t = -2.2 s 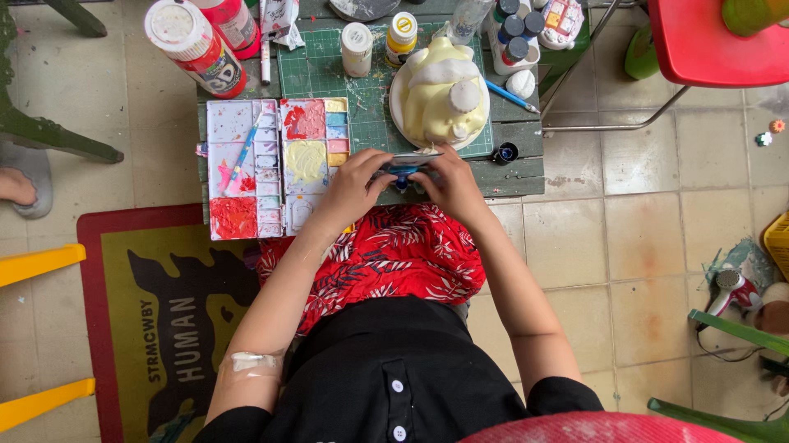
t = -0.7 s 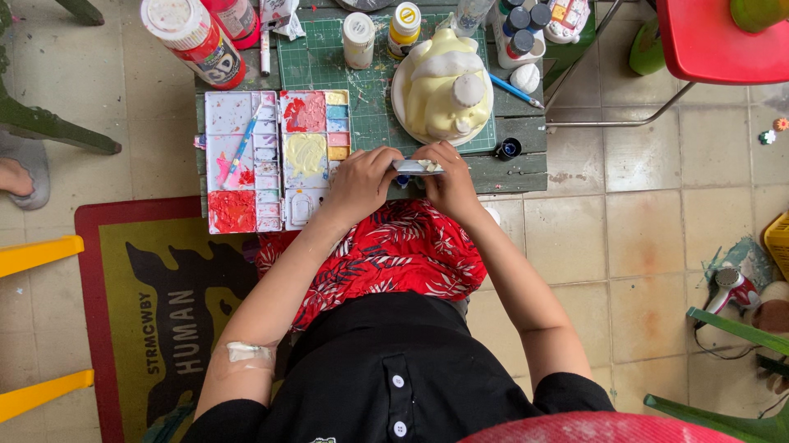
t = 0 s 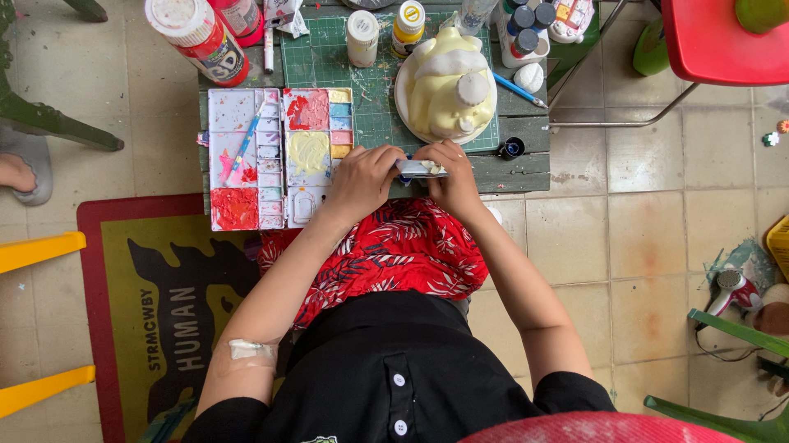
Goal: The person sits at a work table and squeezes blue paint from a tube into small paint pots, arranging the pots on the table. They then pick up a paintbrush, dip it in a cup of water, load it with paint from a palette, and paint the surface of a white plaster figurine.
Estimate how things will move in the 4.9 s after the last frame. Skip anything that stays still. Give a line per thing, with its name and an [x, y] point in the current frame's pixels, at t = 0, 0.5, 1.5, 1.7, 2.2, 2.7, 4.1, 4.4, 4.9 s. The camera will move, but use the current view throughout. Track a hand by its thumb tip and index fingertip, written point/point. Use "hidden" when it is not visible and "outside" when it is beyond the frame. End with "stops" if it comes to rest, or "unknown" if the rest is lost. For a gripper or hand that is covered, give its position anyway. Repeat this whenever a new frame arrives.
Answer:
blue acrylic paint tube: [418, 169] [419, 170] [425, 166] [425, 166] [401, 141] [328, 118] [361, 96] [375, 98] [346, 87]
strip of small connected paint pots: [406, 182] [406, 182] [406, 182] [406, 182] [406, 182] [406, 176] [395, 174] [398, 177] [392, 173]
left hand: [396, 169]/[397, 160] [394, 169]/[398, 159] [400, 168]/[403, 157] [401, 168]/[404, 156] [385, 159]/[380, 139] [347, 155]/[332, 137] [385, 136]/[372, 114] [389, 132]/[373, 118] [368, 123]/[346, 105]
right hand: [427, 173]/[419, 162] [431, 172]/[419, 161] [433, 170]/[422, 159] [432, 169]/[420, 159] [425, 173]/[430, 143] [432, 187]/[431, 168] [406, 186]/[408, 173] stops

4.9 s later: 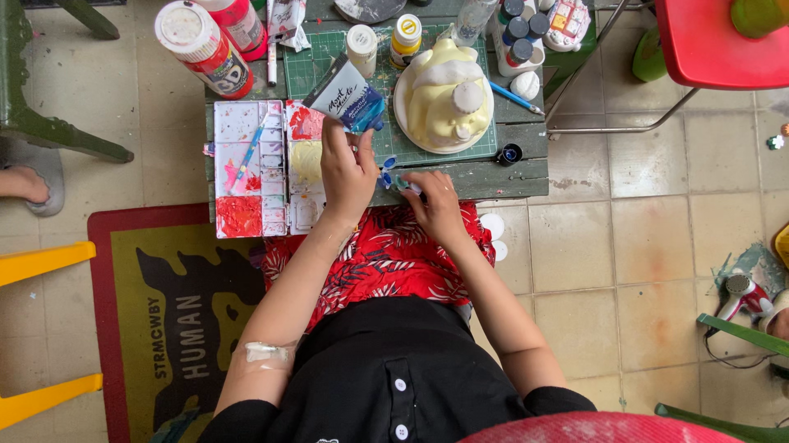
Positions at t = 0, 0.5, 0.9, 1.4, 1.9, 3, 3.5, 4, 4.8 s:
blue acrylic paint tube: [348, 97] [358, 98] [357, 107] [362, 121] [370, 120] [355, 133] [350, 134] [360, 118] [315, 115]
left hand: [369, 132]/[347, 115] [379, 132]/[361, 117] [376, 138]/[361, 124] [378, 148]/[365, 142] [380, 152]/[368, 140] [375, 154]/[363, 141] [375, 155]/[363, 145] [378, 155]/[365, 139] [351, 152]/[332, 133]
right hand: [407, 193]/[406, 180] [404, 195]/[403, 183] [403, 195]/[401, 184] [410, 198]/[403, 190] [417, 198]/[407, 190] [403, 194]/[417, 170] [403, 199]/[422, 153] [408, 198]/[412, 159] [418, 194]/[420, 160]

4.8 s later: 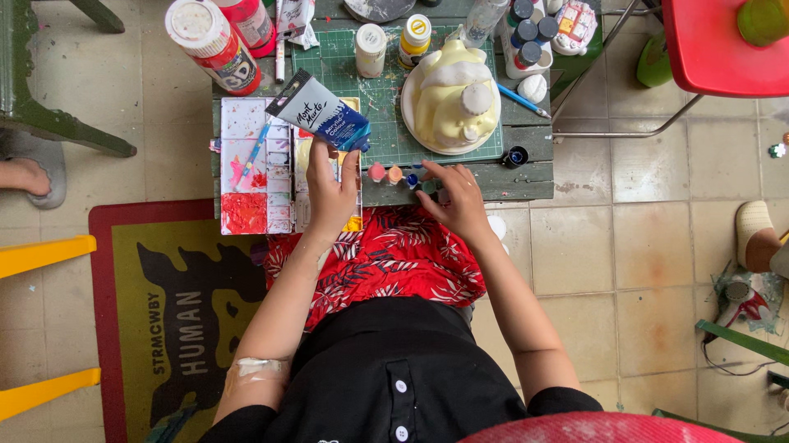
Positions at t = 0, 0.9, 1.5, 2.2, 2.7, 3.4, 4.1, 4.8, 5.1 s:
blue acrylic paint tube: [320, 113] [312, 115] [340, 118] [385, 122] [403, 142] [417, 150] [355, 118] [332, 107] [333, 107]
left hand: [355, 151]/[337, 131] [350, 152]/[333, 135] [369, 162]/[354, 139] [394, 173]/[381, 150] [398, 177]/[391, 155] [399, 173]/[392, 150] [372, 162]/[366, 150] [365, 157]/[360, 139] [365, 157]/[359, 137]
right hand: [421, 194]/[424, 160] [417, 195]/[419, 160] [415, 195]/[412, 163] [423, 171]/[426, 138] [418, 176]/[421, 154] [418, 178]/[420, 157] [423, 198]/[423, 178] [440, 197]/[436, 179] [431, 200]/[423, 183]

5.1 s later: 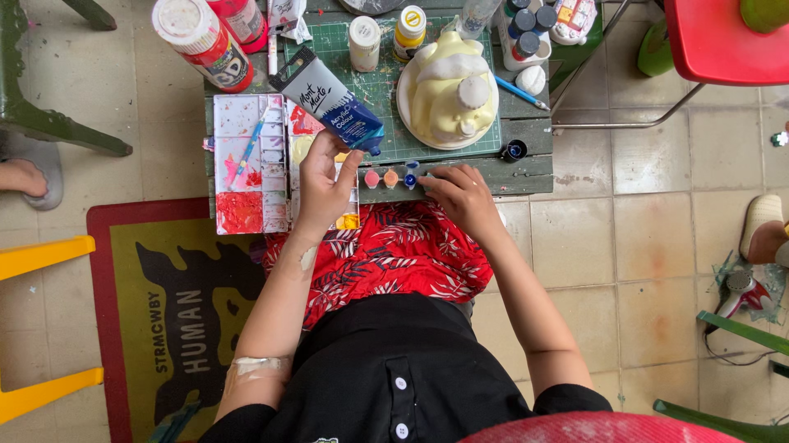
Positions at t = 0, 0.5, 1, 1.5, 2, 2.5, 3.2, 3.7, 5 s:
blue acrylic paint tube: [328, 102] [372, 121] [405, 134] [411, 157] [413, 158] [421, 155] [422, 164] [422, 163] [423, 153]
left hand: [361, 152]/[355, 132] [386, 166]/[381, 151] [399, 169]/[391, 150] [397, 166]/[394, 147] [395, 171]/[396, 154] [400, 164]/[399, 149] [396, 165]/[400, 156] [398, 164]/[404, 154] [405, 159]/[406, 143]
right hand: [429, 195]/[421, 178] [427, 191]/[419, 173] [419, 171]/[421, 147] [419, 167]/[423, 148] [417, 167]/[423, 152] [419, 164]/[430, 157] [430, 166]/[427, 157] [431, 169]/[429, 160] [422, 176]/[432, 151]

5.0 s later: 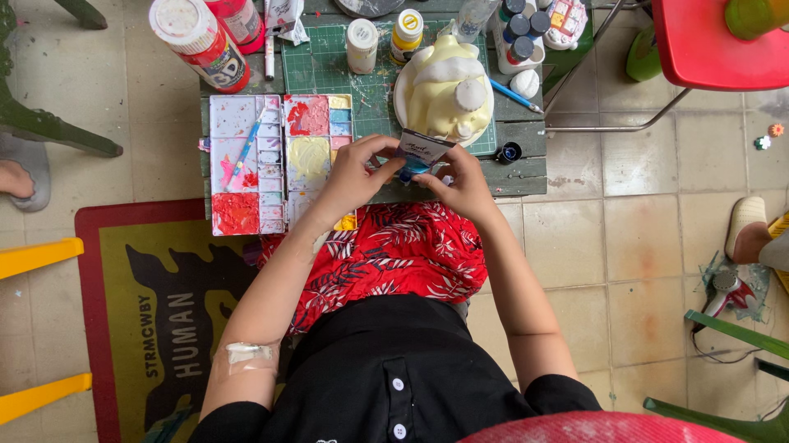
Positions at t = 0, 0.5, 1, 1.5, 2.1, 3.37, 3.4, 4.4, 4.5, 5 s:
blue acrylic paint tube: [419, 155] [433, 148] [450, 143] [455, 133] [438, 133] [430, 122] [428, 119] [400, 126] [397, 127] [395, 130]
left hand: [401, 161]/[402, 145] [408, 170]/[403, 150] [410, 176]/[407, 153] [415, 173]/[402, 139] [412, 175]/[405, 146] [405, 166]/[412, 162] [404, 165]/[413, 161] [393, 166]/[397, 176] stops
right hand: [418, 178]/[428, 153] [428, 148]/[414, 134] [461, 122]/[432, 140] [478, 102]/[444, 144] [423, 143]/[427, 118] [415, 164]/[415, 164] [415, 165]/[414, 167] [401, 163]/[405, 178] [403, 163]/[412, 179] [407, 162]/[417, 175]

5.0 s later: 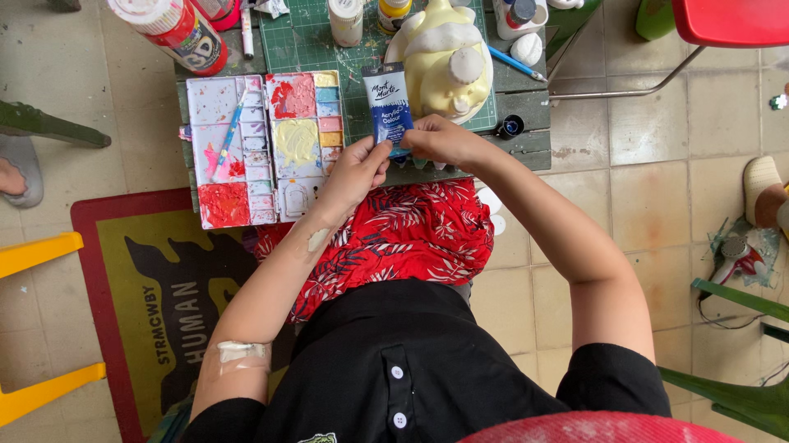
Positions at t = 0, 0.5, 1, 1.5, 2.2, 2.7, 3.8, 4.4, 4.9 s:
blue acrylic paint tube: [390, 107] [389, 108] [388, 107] [388, 110] [387, 112] [379, 108] [344, 101] [312, 106] [318, 111]
left hand: [390, 144]/[392, 157] [394, 147]/[390, 163] [396, 149]/[398, 154] [396, 150]/[397, 156] [395, 148]/[398, 159] [386, 143]/[385, 155] [365, 146]/[378, 150] [343, 145]/[351, 145] [349, 148]/[357, 149]
right hand: [404, 140]/[415, 153] [401, 143]/[410, 158] [396, 146]/[395, 156] [396, 146]/[398, 158] [396, 146]/[400, 160] [402, 147]/[411, 163] [433, 167]/[430, 160] stops

